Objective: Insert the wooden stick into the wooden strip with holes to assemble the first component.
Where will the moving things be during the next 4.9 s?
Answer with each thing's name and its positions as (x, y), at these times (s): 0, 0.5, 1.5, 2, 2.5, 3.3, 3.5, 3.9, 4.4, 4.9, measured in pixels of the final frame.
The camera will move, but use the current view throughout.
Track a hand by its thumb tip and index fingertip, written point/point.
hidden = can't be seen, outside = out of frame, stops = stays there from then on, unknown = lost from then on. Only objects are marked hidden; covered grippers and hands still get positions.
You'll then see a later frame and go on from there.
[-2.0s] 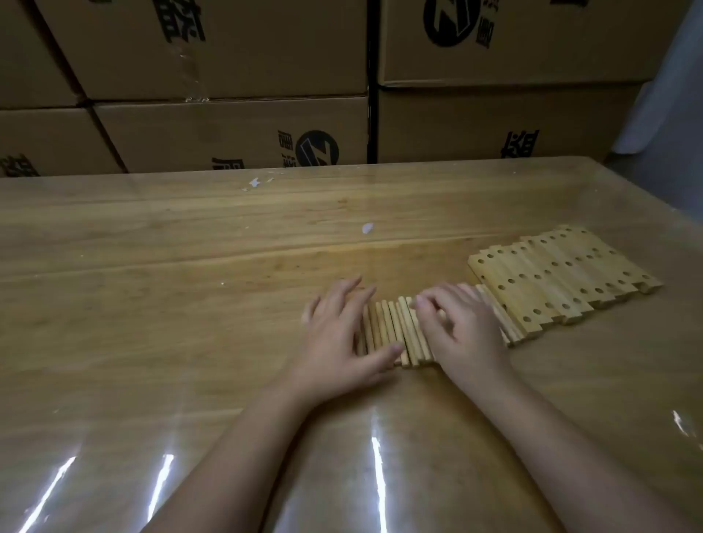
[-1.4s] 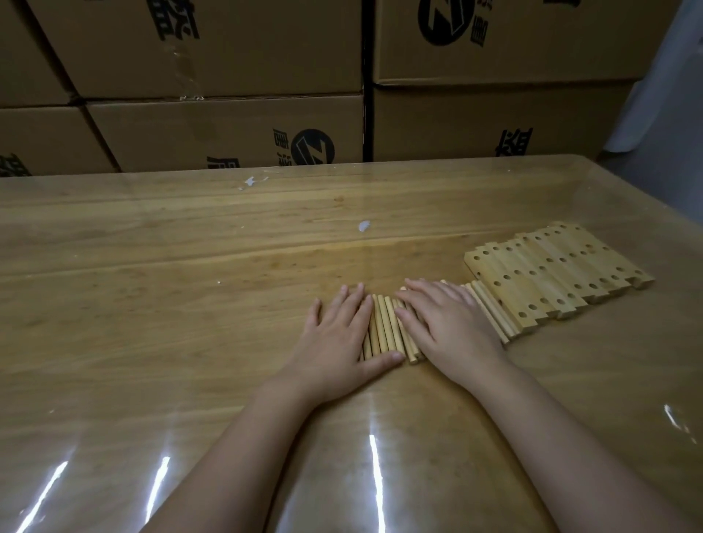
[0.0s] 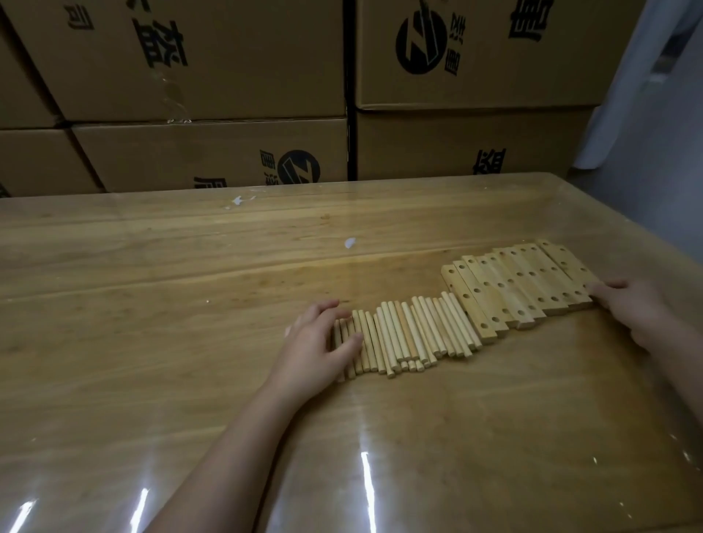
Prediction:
wooden strip with holes: (573, 267) (458, 242) (306, 297) (291, 292) (297, 294) (286, 294) (290, 296) (312, 299) (330, 313) (335, 315)
darker wooden stick: hidden (322, 354) (322, 354) (322, 354) (325, 363) (333, 338) (357, 334) (380, 299) (390, 293) (396, 291)
left hand: (359, 331)/(353, 308) (326, 306)/(335, 305) (309, 290)/(321, 282) (292, 282)/(305, 284) (299, 283)/(312, 285) (289, 281)/(304, 286) (292, 284)/(307, 285) (314, 295)/(328, 274) (335, 308)/(348, 286) (338, 312)/(351, 288)
right hand: (585, 282)/(592, 285) (476, 273)/(469, 270) (391, 325)/(404, 304) (317, 391)/(310, 364) (324, 392)/(322, 361) (365, 349)/(342, 331) (381, 343)/(366, 318) (397, 306)/(385, 298) (410, 297)/(396, 294) (414, 295)/(402, 286)

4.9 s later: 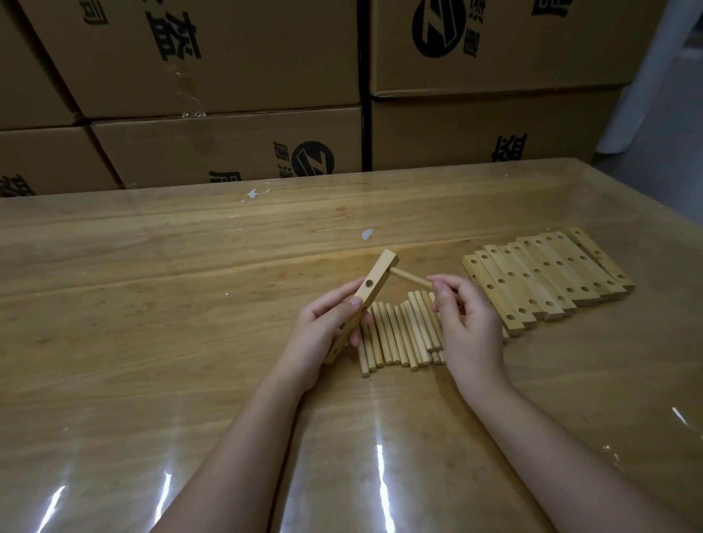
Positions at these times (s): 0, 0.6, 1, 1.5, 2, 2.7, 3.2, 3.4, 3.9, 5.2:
wooden strip with holes: (360, 306) (361, 306) (361, 306) (362, 305) (360, 302) (365, 307) (364, 310) (362, 307) (360, 308) (318, 294)
darker wooden stick: (420, 281) (421, 283) (422, 285) (422, 288) (417, 287) (421, 295) (421, 298) (418, 297) (418, 295) (321, 226)
left hand: (360, 303)/(373, 279) (362, 300)/(375, 278) (363, 303)/(374, 279) (361, 303)/(374, 279) (366, 296)/(378, 268) (370, 304)/(382, 278) (368, 308)/(378, 281) (368, 305)/(378, 279) (369, 308)/(379, 281) (314, 275)/(326, 269)
right hand: (438, 285)/(425, 276) (427, 290)/(421, 278) (427, 290)/(421, 286) (426, 293)/(419, 298) (419, 295)/(415, 284) (424, 298)/(420, 290) (425, 299)/(416, 294) (419, 298)/(415, 291) (422, 299)/(417, 291) (412, 302)/(414, 286)

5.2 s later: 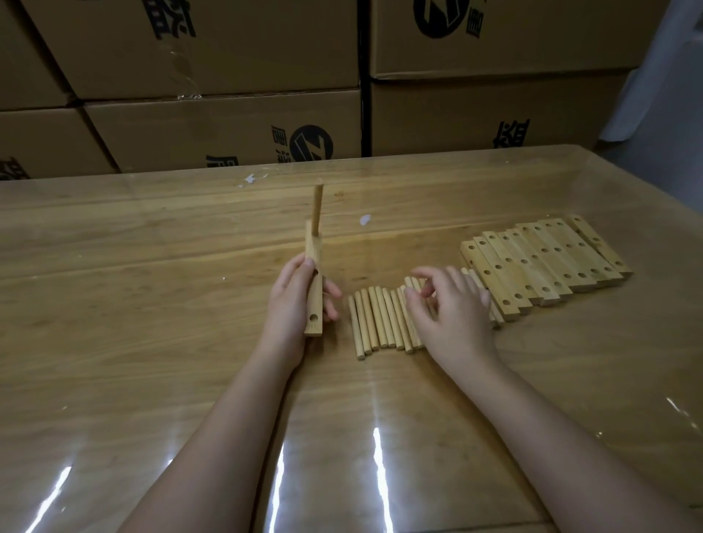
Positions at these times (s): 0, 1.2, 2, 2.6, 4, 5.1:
wooden strip with holes: (314, 278) (312, 276) (339, 294) (344, 297) (314, 278) (314, 278)
darker wooden stick: (317, 209) (351, 215) (396, 246) (402, 254) (339, 212) (336, 211)
pale wooden stick: (420, 310) (390, 309) (377, 297) (383, 300) (347, 254) (345, 252)
pale wooden stick: (356, 327) (356, 327) (356, 327) (356, 327) (356, 327) (333, 350)
left hand: (310, 259)/(323, 253) (315, 254)/(328, 259) (346, 266)/(358, 284) (352, 272)/(361, 285) (305, 252)/(327, 278) (305, 250)/(328, 274)
right hand: (408, 286)/(410, 270) (390, 314)/(390, 298) (384, 302)/(376, 286) (380, 302)/(376, 279) (354, 346)/(344, 324) (339, 372)/(336, 348)

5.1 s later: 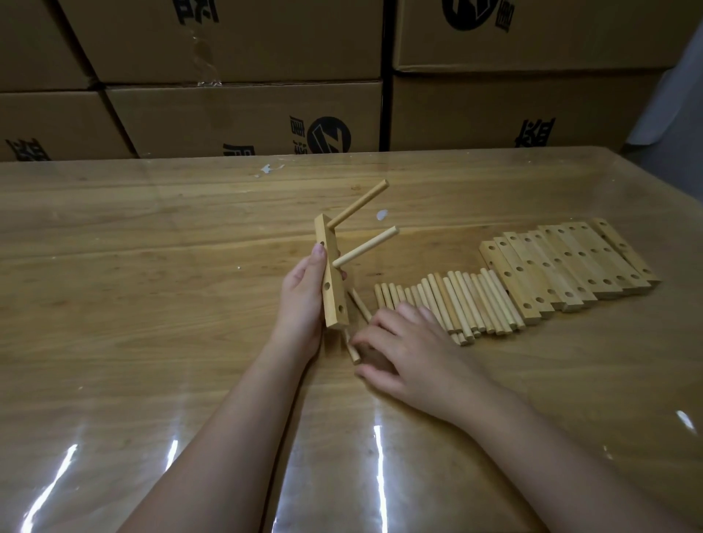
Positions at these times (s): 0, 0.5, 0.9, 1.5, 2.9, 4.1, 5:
wooden strip with holes: (332, 271) (329, 270) (311, 267) (314, 268) (328, 273) (329, 273) (350, 270)
darker wooden stick: (358, 204) (350, 200) (323, 193) (334, 198) (366, 212) (364, 212) (357, 199)
pale wooden stick: (366, 246) (359, 240) (332, 232) (345, 240) (367, 261) (367, 258) (384, 239)
pale wooden stick: (350, 345) (359, 337) (379, 292) (360, 306) (367, 314) (371, 306) (414, 273)
left hand: (324, 242)/(346, 268) (319, 243)/(344, 266) (297, 241)/(323, 253) (301, 242)/(323, 258) (317, 248)/(339, 272) (318, 250)/(340, 276) (343, 255)/(342, 252)
right hand: (353, 367)/(351, 343) (358, 357)/(366, 348) (404, 297)/(393, 284) (388, 307)/(374, 294) (390, 306)/(379, 303) (400, 299)/(387, 295) (446, 277)/(446, 250)

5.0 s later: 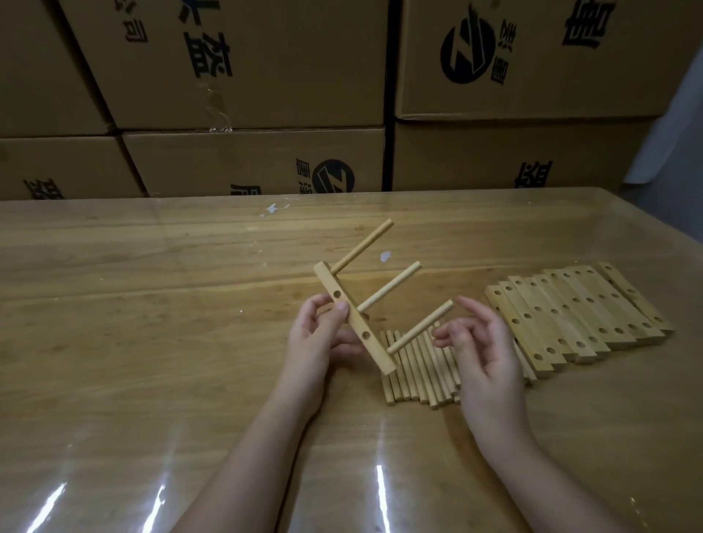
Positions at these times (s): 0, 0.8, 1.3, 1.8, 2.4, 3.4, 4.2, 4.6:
wooden strip with holes: (355, 318) (381, 319) (376, 328) (380, 328) (363, 351) (384, 333) (383, 333) (404, 323)
darker wooden stick: (361, 246) (338, 261) (325, 275) (328, 274) (298, 312) (317, 315) (320, 313) (352, 280)
pale wooden stick: (389, 287) (389, 273) (374, 283) (378, 283) (352, 314) (368, 311) (369, 309) (404, 279)
pale wooden stick: (421, 326) (439, 281) (425, 287) (429, 287) (403, 310) (422, 305) (421, 303) (455, 278)
left hand: (347, 304)/(346, 298) (370, 321)/(365, 312) (320, 296)/(340, 295) (326, 298)/(349, 311) (286, 277)/(313, 339) (295, 285)/(359, 304) (296, 283)/(346, 295) (361, 330)/(358, 305)
right hand: (453, 330)/(453, 303) (439, 335)/(432, 318) (430, 341)/(422, 325) (428, 341)/(426, 326) (412, 355)/(407, 340) (434, 337)/(434, 317) (435, 336)/(435, 315) (458, 324)/(456, 305)

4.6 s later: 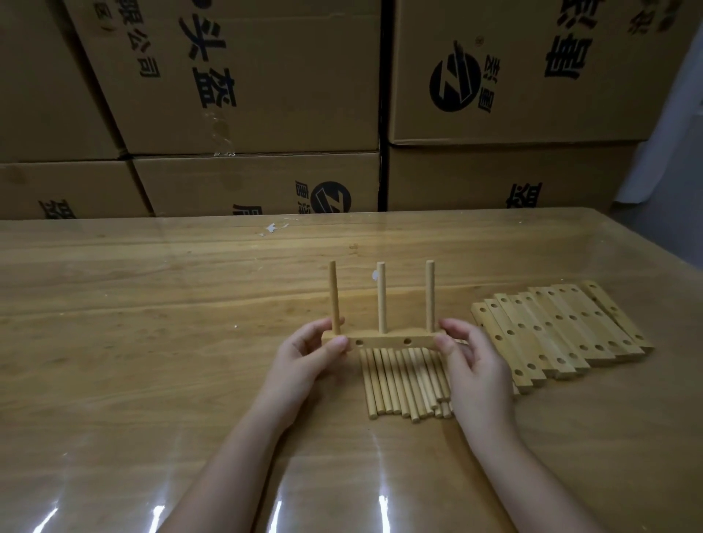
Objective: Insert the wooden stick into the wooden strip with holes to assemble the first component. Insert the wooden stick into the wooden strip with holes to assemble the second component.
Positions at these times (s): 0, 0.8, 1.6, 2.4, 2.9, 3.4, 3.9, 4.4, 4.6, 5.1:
wooden strip with holes: (383, 339) (369, 283) (367, 262) stops
darker wooden stick: (334, 297) (339, 252) (338, 238) stops
pale wooden stick: (382, 297) (370, 254) (365, 238) stops
pale wooden stick: (431, 296) (401, 253) (394, 237) stops
wooden strip with holes: (617, 315) (617, 315) (617, 315) (617, 315) (617, 315) (609, 314) (572, 321) (575, 311) (538, 282) (318, 332)
left hand: (345, 345)/(345, 321) (345, 280)/(333, 271) (346, 262)/(333, 246) (370, 355)/(373, 342) (396, 436)/(383, 349) (387, 384)/(377, 346) (377, 405)/(365, 342) (316, 334)/(330, 324) (290, 329)/(313, 323) (309, 331)/(318, 330)
right hand: (439, 340)/(437, 322) (415, 357)/(406, 348) (418, 352)/(402, 350) (414, 359)/(404, 353) (506, 297)/(500, 285) (621, 341)/(628, 335) (570, 344)/(577, 340) (604, 327)/(611, 316) (569, 306)/(570, 293) (359, 363)/(357, 356)

